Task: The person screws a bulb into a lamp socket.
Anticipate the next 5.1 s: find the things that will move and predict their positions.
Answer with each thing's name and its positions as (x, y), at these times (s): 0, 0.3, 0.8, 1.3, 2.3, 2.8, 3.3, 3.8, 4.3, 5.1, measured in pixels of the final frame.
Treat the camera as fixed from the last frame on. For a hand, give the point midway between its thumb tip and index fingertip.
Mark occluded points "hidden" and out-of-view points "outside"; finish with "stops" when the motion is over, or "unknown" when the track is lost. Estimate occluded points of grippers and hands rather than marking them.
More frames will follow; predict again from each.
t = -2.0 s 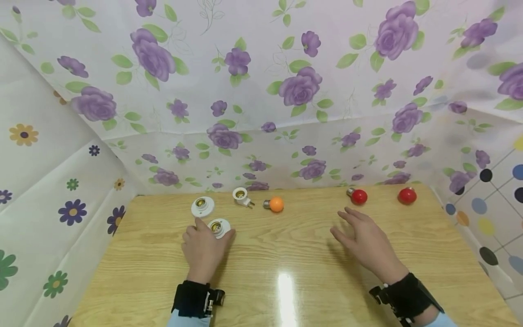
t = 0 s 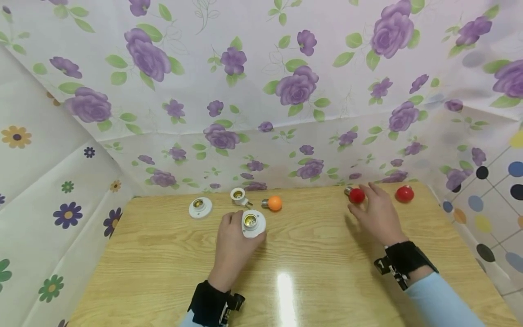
white round lamp socket: (253, 223) (262, 225) (264, 225) (265, 227) (265, 226) (273, 227) (280, 222) (288, 219) stops
red light bulb: (356, 195) (356, 195) (355, 194) (356, 195) (348, 192) (325, 197) (308, 200) (298, 201) (295, 204) (295, 206)
left hand: (252, 222) (260, 223) (263, 225) (263, 226) (265, 224) (273, 224) (281, 221) (290, 220) (293, 216) (294, 217)
right hand: (349, 195) (350, 190) (348, 190) (350, 194) (338, 190) (316, 195) (302, 199) (293, 200) (290, 203) (288, 206)

